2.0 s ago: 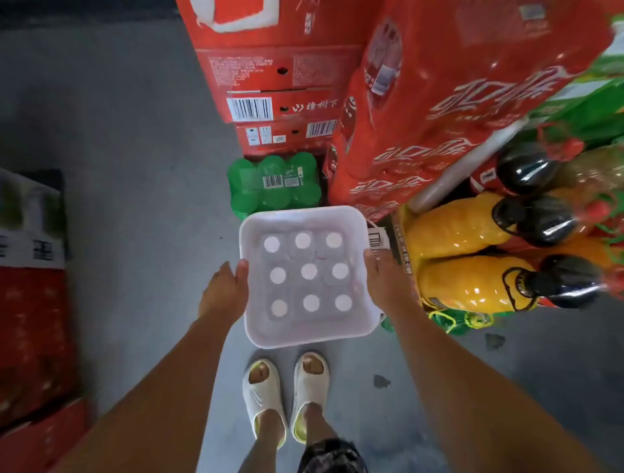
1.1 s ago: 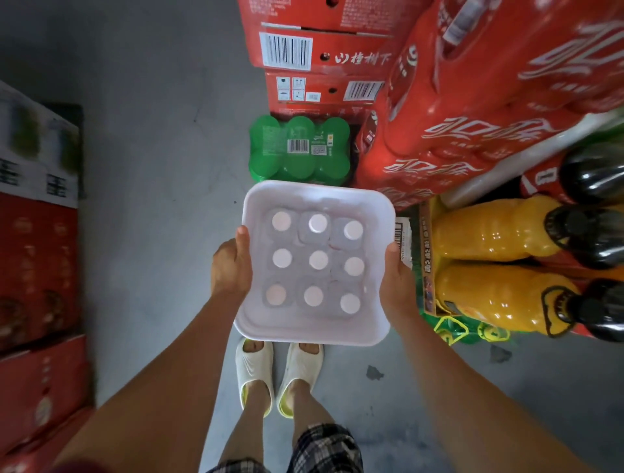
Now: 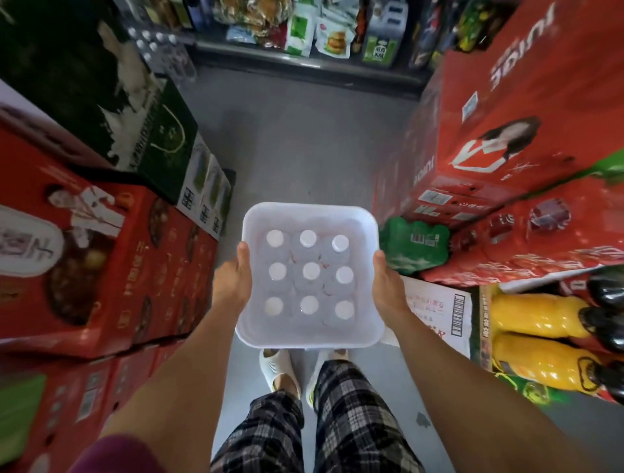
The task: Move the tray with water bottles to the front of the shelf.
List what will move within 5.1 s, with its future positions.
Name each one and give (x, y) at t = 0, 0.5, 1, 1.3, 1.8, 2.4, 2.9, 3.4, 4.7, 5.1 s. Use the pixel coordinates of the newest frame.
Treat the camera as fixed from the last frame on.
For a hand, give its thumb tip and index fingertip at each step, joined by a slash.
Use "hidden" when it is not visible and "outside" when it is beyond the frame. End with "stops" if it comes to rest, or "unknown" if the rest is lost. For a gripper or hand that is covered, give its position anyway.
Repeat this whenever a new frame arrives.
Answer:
white plastic tray: (310, 276) (288, 197) (266, 89) (237, 29) outside outside outside outside outside outside
clear water bottle with red-and-white label: (337, 248) (311, 167) (283, 59) outside outside outside outside outside outside outside
clear water bottle with red-and-white label: (342, 277) (317, 193) (290, 81) (259, 17) outside outside outside outside outside outside
clear water bottle with red-and-white label: (342, 309) (321, 219) (294, 101) (267, 35) outside outside outside outside outside outside
clear water bottle with red-and-white label: (309, 304) (289, 213) (263, 91) (237, 27) outside outside outside outside outside outside
left hand: (242, 241)/(250, 269) (218, 160)/(228, 187) (197, 46)/(214, 72) outside/(187, 12) outside outside outside outside outside outside
right hand: (379, 251)/(367, 263) (342, 152)/(339, 180) (309, 34)/(312, 63) outside/(274, 5) outside outside outside outside outside outside

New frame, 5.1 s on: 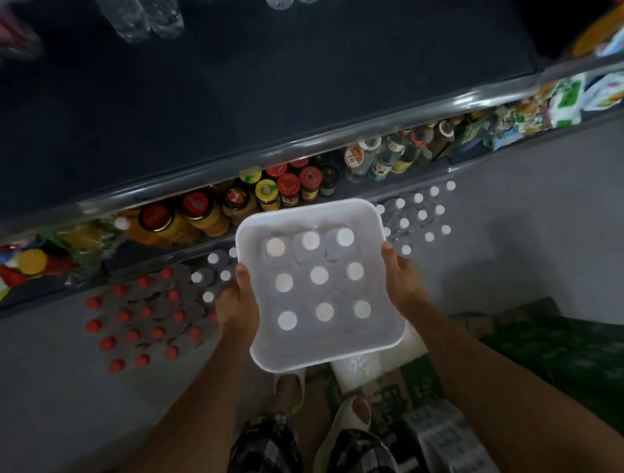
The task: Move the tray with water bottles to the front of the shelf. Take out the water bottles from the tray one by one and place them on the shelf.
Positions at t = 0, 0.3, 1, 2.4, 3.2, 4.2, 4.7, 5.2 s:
white plastic tray: (319, 284) (316, 256) (306, 243) (305, 239) stops
clear water bottle with red-and-white label: (342, 243) (336, 221) (324, 212) (323, 209) (319, 211) (320, 207) (327, 194) (350, 172)
clear water bottle with red-and-white label: (352, 274) (346, 248) (333, 237) stops
clear water bottle with red-and-white label: (359, 308) (352, 278) (340, 264) stops
clear water bottle with red-and-white label: (324, 311) (321, 281) (312, 269) stops
left hand: (237, 263)/(243, 270) (244, 238)/(247, 246) (239, 229)/(243, 236) (244, 227)/(235, 217) (252, 226)/(260, 217) (278, 201)/(285, 192) (278, 188)/(284, 182) (299, 158)/(307, 150)
right hand: (386, 242)/(375, 264) (376, 217)/(366, 234) (358, 205)/(352, 227) (352, 210)/(358, 203) (319, 210)/(319, 190) (314, 202)/(316, 192) (319, 166)/(326, 156) (340, 131)/(350, 124)

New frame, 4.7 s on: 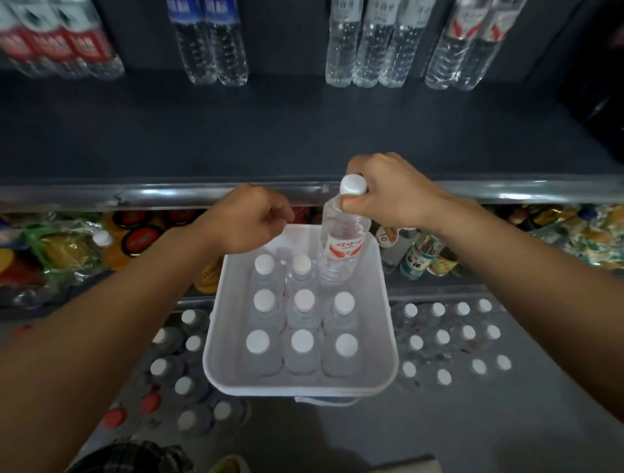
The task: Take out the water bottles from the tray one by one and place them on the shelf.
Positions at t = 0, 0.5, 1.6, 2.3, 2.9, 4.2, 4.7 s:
clear water bottle with red-and-white label: (343, 237) (376, 186) (509, 81) (544, 59) (537, 45) (535, 37) (537, 31)
left hand: (283, 219)/(293, 217) (315, 167)/(328, 165) (411, 120)/(420, 120) (452, 123)/(460, 122) (448, 119)/(456, 119) (458, 119)/(468, 117) (443, 126)/(451, 122)
right hand: (340, 198)/(352, 190) (375, 125)/(391, 123) (540, 18)/(565, 18) outside outside (569, 13)/outside (484, 97)/(477, 98)

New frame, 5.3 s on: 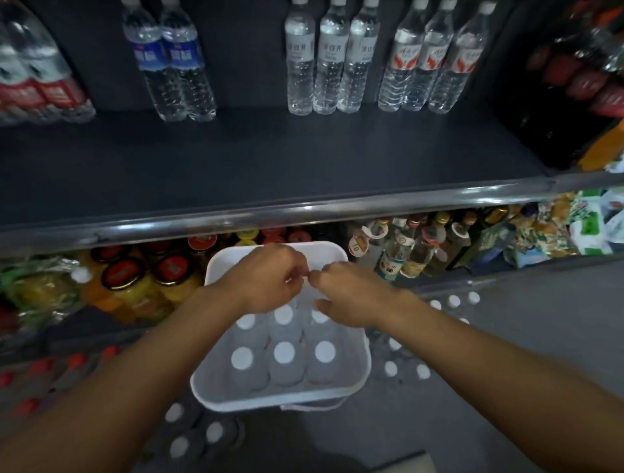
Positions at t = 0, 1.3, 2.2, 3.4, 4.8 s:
clear water bottle with red-and-white label: (321, 328) (320, 290) (510, 115) (499, 61) hidden
left hand: (299, 278)/(309, 278) (280, 243)/(295, 241) (422, 126)/(429, 125) (455, 116)/(461, 115) (438, 114)/(445, 112)
right hand: (310, 297)/(310, 277) (324, 249)/(342, 235) (522, 63)/(533, 57) (506, 17)/outside unknown

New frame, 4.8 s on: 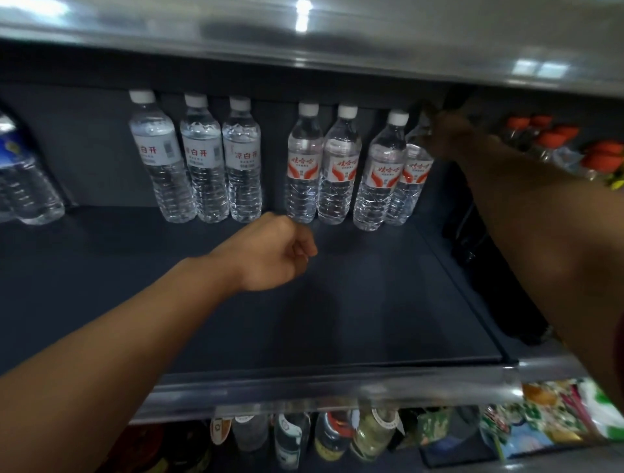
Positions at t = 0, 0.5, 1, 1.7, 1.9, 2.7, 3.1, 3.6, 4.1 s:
clear water bottle with red-and-white label: outside outside outside outside outside outside hidden hidden (469, 279)
left hand: (302, 258)/(317, 254) (297, 257)/(313, 253) (277, 264)/(294, 259) outside/(91, 468) outside outside outside outside (278, 364)/(301, 355)

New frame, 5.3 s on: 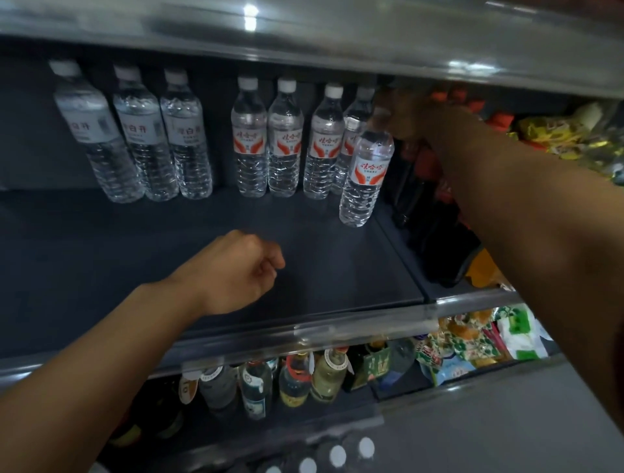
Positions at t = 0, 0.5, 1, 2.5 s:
clear water bottle with red-and-white label: (369, 172) (365, 165) (363, 159) hidden
left hand: (271, 269)/(286, 265) (253, 273)/(269, 267) (250, 271)/(264, 265) outside

